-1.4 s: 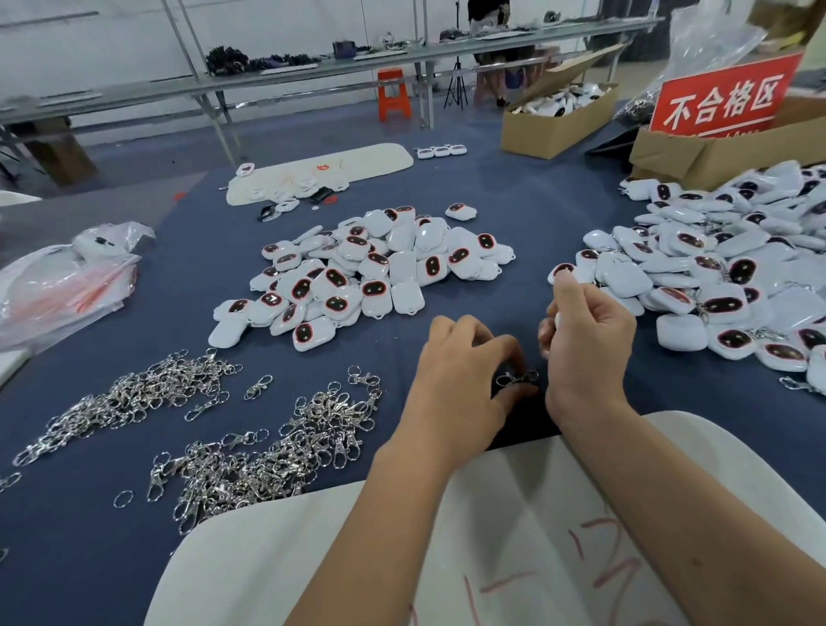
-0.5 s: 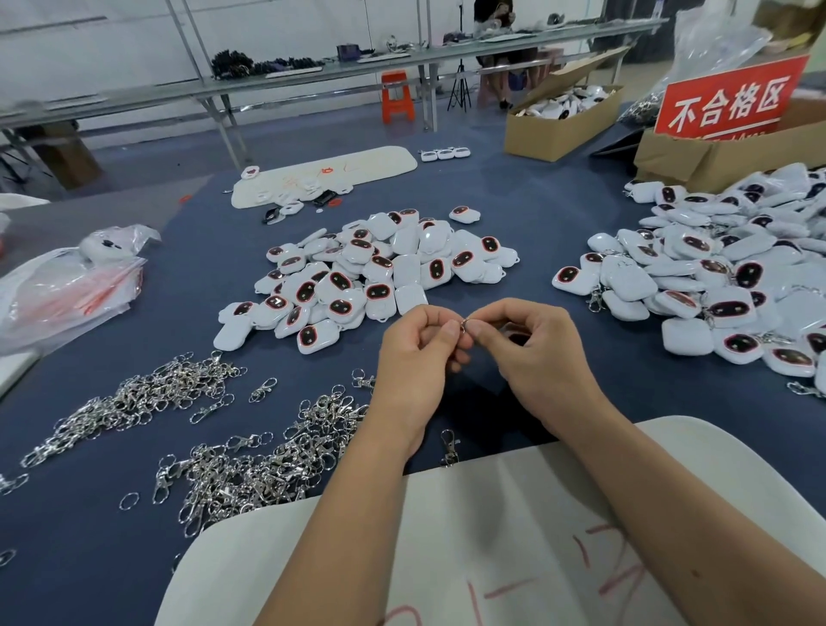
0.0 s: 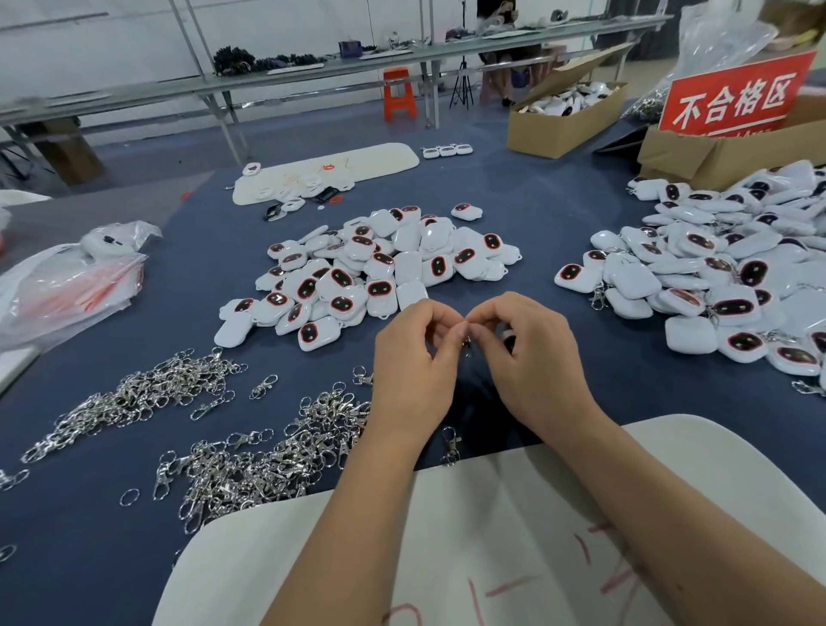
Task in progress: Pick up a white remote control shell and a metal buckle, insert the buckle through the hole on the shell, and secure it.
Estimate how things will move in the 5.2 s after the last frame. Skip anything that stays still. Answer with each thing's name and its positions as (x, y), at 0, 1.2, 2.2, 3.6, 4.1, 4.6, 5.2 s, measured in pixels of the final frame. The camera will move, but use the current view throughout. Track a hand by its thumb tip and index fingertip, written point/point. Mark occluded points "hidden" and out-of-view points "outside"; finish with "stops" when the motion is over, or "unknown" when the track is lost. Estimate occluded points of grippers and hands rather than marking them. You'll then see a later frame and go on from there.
white remote shell with dark red button panel: (511, 341) (521, 336) (520, 333) (528, 329) (520, 331) (523, 311) (526, 317)
metal swivel buckle with ring: (467, 343) (475, 327) (469, 338) (474, 328) (467, 333) (494, 355) (498, 358)
left hand: (458, 326)/(463, 330) (457, 323)/(465, 316) (457, 322)/(468, 326) (455, 312)/(470, 319) (449, 316)/(462, 327) (474, 341)/(487, 349) (479, 339)/(495, 348)
right hand: (475, 325)/(468, 331) (483, 311)/(476, 317) (476, 320)/(467, 323) (486, 313)/(476, 316) (476, 315)/(469, 326) (506, 288)/(509, 300) (508, 298)/(509, 309)

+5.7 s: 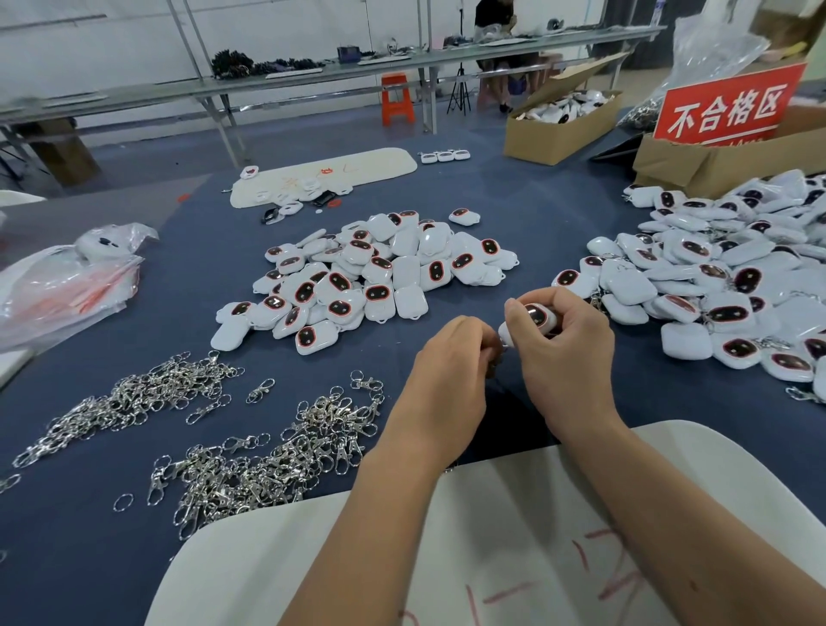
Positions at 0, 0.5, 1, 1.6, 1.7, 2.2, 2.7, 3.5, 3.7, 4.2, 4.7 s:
white remote shell with dark red button panel: (529, 323) (527, 326) (534, 324) (531, 328) (536, 328) (519, 323) (497, 317) (502, 309) (502, 313) (511, 307) (502, 311)
metal swivel buckle with ring: (496, 359) (499, 365) (509, 351) (493, 353) (493, 351) (502, 344) (461, 351) (463, 335) (469, 328) (482, 330) (473, 329)
left hand: (479, 347)/(495, 356) (477, 352)/(490, 357) (485, 335)/(496, 341) (471, 349)/(490, 349) (472, 354)/(490, 356) (486, 334)/(484, 323) (448, 332)/(465, 338) (465, 323)/(462, 315) (460, 331)/(469, 330) (464, 347)/(468, 312) (461, 322)/(463, 320)
right hand: (514, 302)/(516, 314) (515, 303)/(516, 319) (521, 298)/(518, 318) (513, 304)/(525, 325) (518, 307)/(536, 326) (523, 278)/(507, 315) (474, 320)/(476, 317) (494, 302)/(480, 299) (486, 305)/(480, 311) (499, 299)/(487, 300) (494, 303)/(476, 302)

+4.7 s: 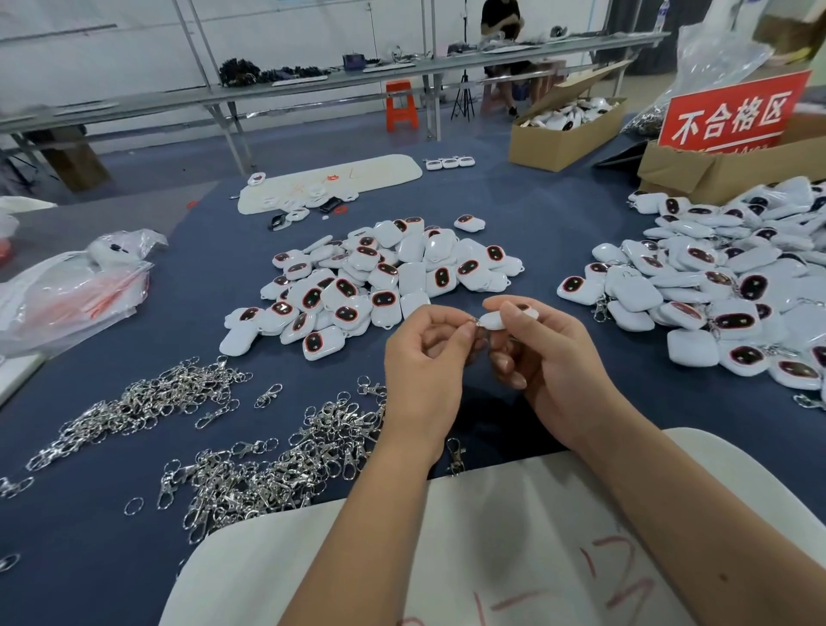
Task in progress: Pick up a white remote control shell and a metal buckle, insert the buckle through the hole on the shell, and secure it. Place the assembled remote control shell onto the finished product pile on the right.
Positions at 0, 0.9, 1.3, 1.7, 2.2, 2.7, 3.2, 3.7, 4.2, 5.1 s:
white remote shell with dark red button panel: (508, 318) (506, 317) (501, 318) (498, 323) (498, 324) (527, 307) hidden hidden hidden hidden
metal swivel buckle with ring: (479, 336) (471, 329) (476, 337) (464, 333) (467, 344) (503, 330) hidden hidden hidden hidden
white remote shell with dark red button panel: (416, 305) (416, 305) (416, 305) (416, 305) (416, 305) (416, 305) (422, 289) (448, 337) (486, 405) (530, 353)
metal swivel buckle with ring: (454, 456) (454, 456) (454, 456) (454, 456) (454, 456) (454, 456) (454, 456) (454, 456) (454, 456) (453, 418)
left hand: (467, 328)/(469, 326) (468, 343)/(471, 325) (468, 332)/(472, 328) (456, 331)/(464, 335) (456, 339)/(467, 347) (500, 347)/(503, 317) (461, 327)/(432, 298) (415, 347)/(422, 337) (426, 341)/(435, 342) (467, 394)/(451, 402)
right hand: (501, 310)/(482, 308) (494, 319)/(482, 301) (491, 323)/(478, 307) (489, 323)/(478, 311) (484, 326)/(482, 313) (518, 294)/(528, 295) (531, 297)/(558, 255) (455, 364)/(448, 373) (432, 429)/(459, 432) (484, 326)/(488, 360)

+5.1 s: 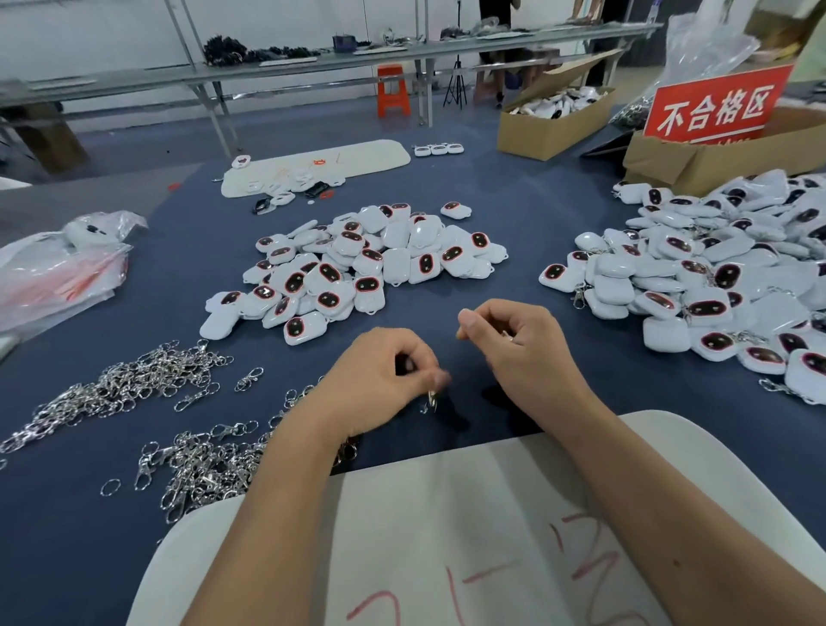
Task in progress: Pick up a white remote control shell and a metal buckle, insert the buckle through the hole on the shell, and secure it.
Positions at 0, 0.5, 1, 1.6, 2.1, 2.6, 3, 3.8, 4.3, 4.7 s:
white remote shell with dark red button panel: (507, 336) (493, 344) (503, 333) (503, 334) (505, 335) (509, 333) (513, 331) stops
metal swivel buckle with ring: (430, 399) (433, 330) (442, 323) (446, 318) (457, 333) (455, 331) (459, 337) (459, 339) (465, 341) (466, 345)
left hand: (447, 378)/(431, 385) (415, 301)/(418, 325) (423, 308)/(427, 323) (427, 310)/(427, 322) (448, 324)/(446, 314) (445, 343)/(451, 338) (450, 333)/(454, 339) (434, 328)/(445, 331) (431, 349)/(457, 330) (454, 342)/(456, 336)
right hand: (464, 311)/(468, 344) (436, 352)/(435, 340) (468, 318)/(448, 323) (457, 327)/(451, 320) (453, 337)/(460, 333) (461, 331)/(458, 328) (465, 327)/(463, 325) (463, 327)/(452, 323) (463, 324)/(462, 318) (464, 325)/(469, 319)

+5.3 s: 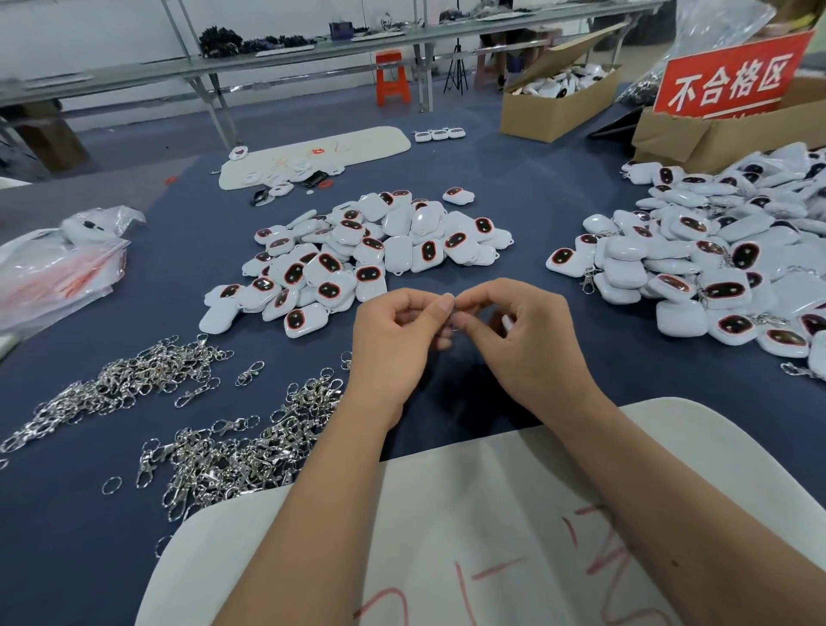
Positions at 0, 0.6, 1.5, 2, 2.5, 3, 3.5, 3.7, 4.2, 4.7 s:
white remote shell with dark red button panel: (507, 323) (514, 317) (518, 316) (530, 311) (519, 298) (509, 284) (512, 292) (512, 302) (510, 305) (506, 311)
metal swivel buckle with ring: (453, 314) (456, 317) (460, 322) (464, 307) (467, 309) (470, 334) (470, 336) (476, 341) (480, 338) (486, 333)
left hand: (443, 300)/(447, 309) (440, 306)/(452, 311) (441, 308)/(453, 312) (450, 298)/(462, 303) (448, 303)/(459, 310) (453, 316)/(464, 327) (452, 317)/(466, 329) (459, 321)/(473, 330) (463, 325)/(476, 332) (456, 337)/(472, 333)
right hand: (456, 318)/(454, 311) (461, 306)/(456, 316) (465, 308)/(459, 311) (474, 301)/(468, 299) (484, 297)/(484, 265) (500, 265)/(501, 276) (492, 271)/(498, 284) (502, 274)/(498, 306) (500, 282)/(499, 315) (499, 289)/(501, 320)

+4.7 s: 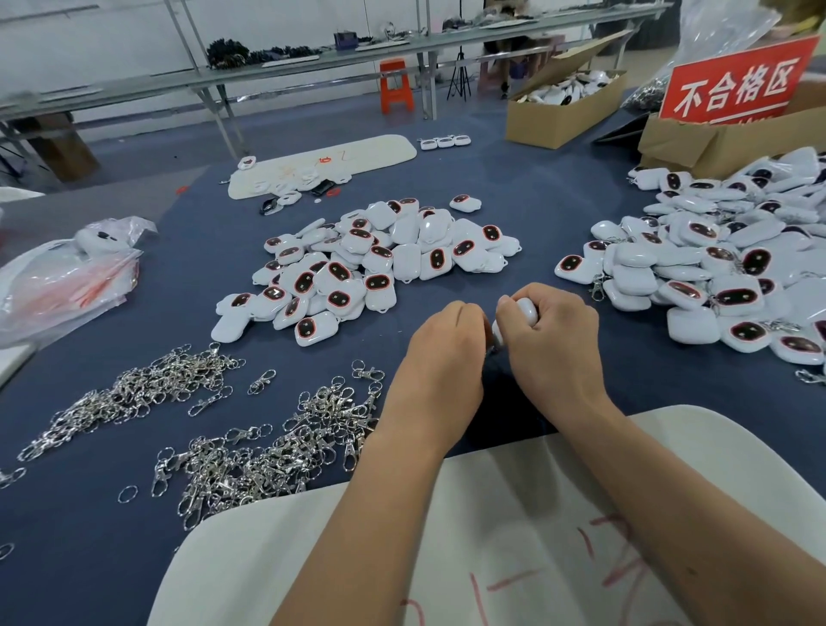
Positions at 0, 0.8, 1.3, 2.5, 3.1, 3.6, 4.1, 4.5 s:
white remote shell with dark red button panel: (516, 319) (521, 309) (504, 306) (492, 300) (493, 299) (488, 296) (493, 303) (490, 292)
metal swivel buckle with ring: (496, 341) (506, 332) (468, 328) (464, 319) (462, 322) (456, 309) (462, 318) (458, 311)
left hand: (466, 346)/(482, 341) (492, 326)/(494, 316) (460, 317)/(467, 317) (446, 311)/(453, 308) (445, 309)/(460, 305) (449, 306)/(453, 295) (439, 314)/(457, 317) (452, 306)/(458, 302)
right hand: (508, 297)/(511, 328) (521, 284)/(510, 293) (496, 310)/(482, 297) (481, 303)/(475, 288) (479, 304)/(473, 287) (473, 309)/(468, 282) (475, 308)/(473, 294) (476, 304)/(473, 277)

